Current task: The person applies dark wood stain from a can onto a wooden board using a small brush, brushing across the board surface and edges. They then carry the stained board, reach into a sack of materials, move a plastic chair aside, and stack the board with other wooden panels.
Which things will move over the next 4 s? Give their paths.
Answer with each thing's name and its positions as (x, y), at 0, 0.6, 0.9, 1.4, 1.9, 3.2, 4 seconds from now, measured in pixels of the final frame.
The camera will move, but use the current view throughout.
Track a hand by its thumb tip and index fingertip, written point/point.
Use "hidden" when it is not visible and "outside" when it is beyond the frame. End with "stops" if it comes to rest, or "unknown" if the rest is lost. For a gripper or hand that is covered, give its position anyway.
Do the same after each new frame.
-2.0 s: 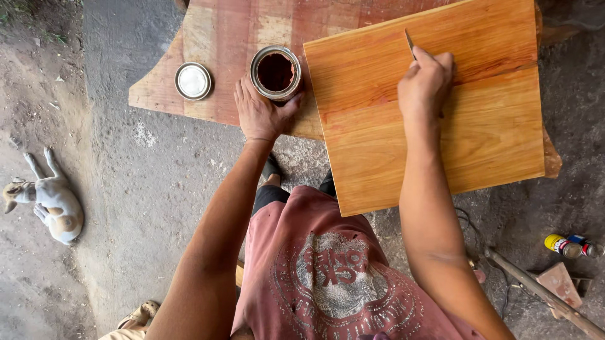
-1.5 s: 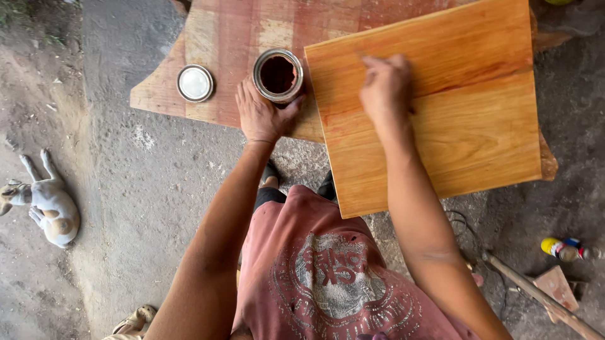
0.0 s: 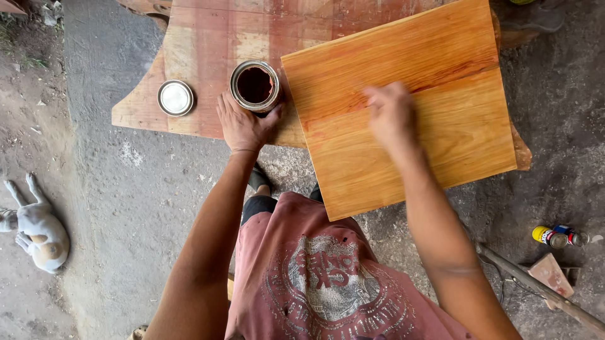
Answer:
small metal knife: (365, 93) (425, 41) (414, 39) (398, 56) (405, 46) (412, 84) (422, 105)
right hand: (380, 98)/(373, 89) (419, 53)/(416, 44) (406, 55)/(403, 47) (414, 67)/(409, 55) (423, 39)/(428, 38) (420, 100)/(419, 87) (440, 112)/(439, 99)

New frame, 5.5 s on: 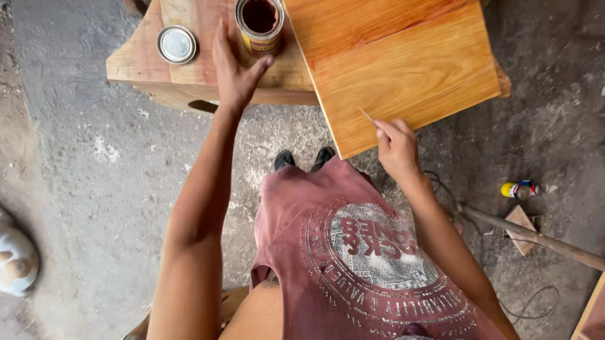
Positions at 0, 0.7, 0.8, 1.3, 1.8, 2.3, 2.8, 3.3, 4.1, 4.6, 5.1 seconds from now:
square wooden board: (392, 52) (396, 35) (401, 35) (420, 19) (429, 23) (395, 38) stops
open yellow tin can: (260, 25) (260, 25) (260, 25) (260, 25) (260, 25) (260, 25) (260, 25) (259, 27) (338, 108) (260, 43) (342, 105)
small metal knife: (372, 121) (403, 87) (398, 75) (351, 31) (345, 46) (377, 102) (371, 121) (363, 133) (391, 122) (414, 113) (390, 124)
left hand: (274, 58)/(219, 15) (312, 117)/(307, 118) (307, 115)/(302, 119) (303, 119)/(303, 129) (306, 116)/(306, 125) (307, 129)/(298, 128) (282, 110)/(276, 110) (286, 45)/(229, 5) (344, 131)/(328, 86) (279, 66)/(235, 32) (339, 127)/(331, 83)
right hand: (380, 131)/(378, 120) (413, 91)/(409, 84) (409, 79)/(405, 74) (356, 32)/(345, 23) (353, 37)/(342, 34) (382, 110)/(376, 101) (381, 130)/(376, 117) (380, 139)/(367, 127) (350, 121)/(349, 114) (429, 129)/(433, 116) (415, 139)/(411, 128)

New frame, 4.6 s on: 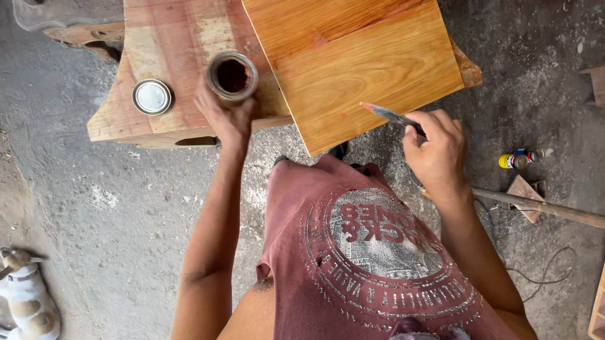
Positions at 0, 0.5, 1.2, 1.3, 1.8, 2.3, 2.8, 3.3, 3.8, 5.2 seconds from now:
square wooden board: (350, 49) (350, 49) (350, 49) (350, 49) (352, 60) (352, 60) (358, 57) (357, 56) (353, 54) outside
open yellow tin can: (232, 76) (320, 123) (249, 100) (222, 92) (216, 85) stops
small metal knife: (392, 116) (371, 131) (417, 131) (424, 135) (391, 129) (385, 126) (370, 130) (374, 132) (405, 105) hidden
left hand: (255, 92)/(206, 69) (323, 141)/(306, 102) (268, 109)/(221, 90) (245, 105)/(203, 83) (313, 155)/(294, 120) (303, 155)/(299, 120) (307, 152)/(307, 118) (308, 152)/(309, 118) (306, 149)/(309, 116) outside
right hand: (410, 129)/(410, 116) (398, 141)/(392, 132) (425, 145)/(429, 134) (430, 148)/(433, 131) (401, 140)/(397, 130) (394, 138)/(388, 126) (384, 141)/(380, 129) (390, 140)/(385, 129) (406, 120)/(404, 111) outside

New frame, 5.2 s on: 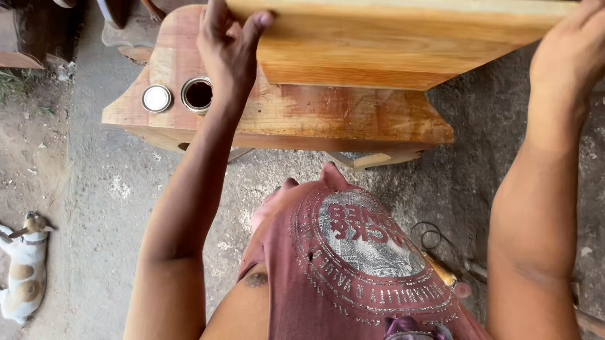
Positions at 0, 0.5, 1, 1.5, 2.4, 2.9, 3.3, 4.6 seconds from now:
square wooden board: (378, 49) (375, 39) (372, 28) (356, 73) (365, 112) (365, 108) (357, 96) (366, 105)
small metal knife: hidden hidden hidden (460, 84) (387, 194) (406, 184) (401, 132) (358, 104)

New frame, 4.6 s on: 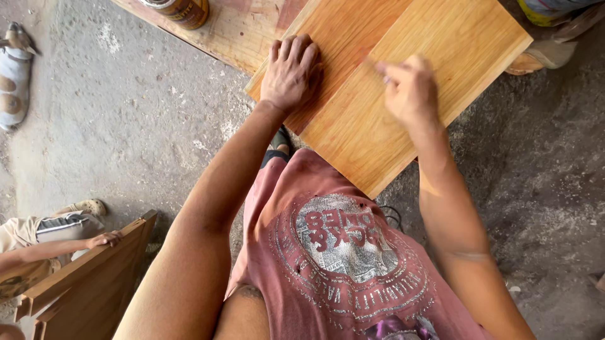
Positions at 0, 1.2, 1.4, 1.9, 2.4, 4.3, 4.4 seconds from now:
square wooden board: (388, 71) (384, 69) (382, 69) (382, 70) (377, 64) hidden hidden
small metal knife: (378, 66) (414, 19) (413, 27) (445, 15) (480, 3) (370, 188) (367, 188)
right hand: (383, 84)/(375, 72) (423, 38)/(419, 22) (414, 43)/(408, 36) (440, 16)/(430, 8) (487, 11)/outside (382, 198)/(375, 189) (382, 196)/(374, 188)

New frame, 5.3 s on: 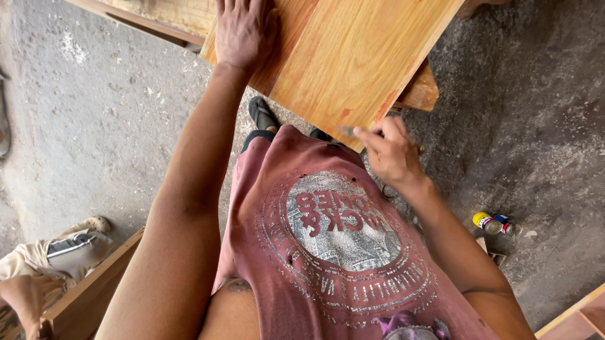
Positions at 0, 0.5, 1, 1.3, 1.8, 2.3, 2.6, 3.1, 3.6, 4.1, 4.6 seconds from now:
square wooden board: hidden (345, 23) (353, 10) outside outside outside outside (349, 2) outside outside outside
small metal knife: (352, 132) (405, 111) outside (418, 24) (365, 71) outside outside (403, 121) (400, 123) (460, 84) outside
right hand: (371, 135)/(359, 126) (417, 121)/(411, 111) outside (429, 38)/(428, 23) (365, 80)/(364, 63) outside (255, 16)/outside (391, 118)/(382, 130) (382, 125)/(391, 135) (416, 91)/(417, 93) outside

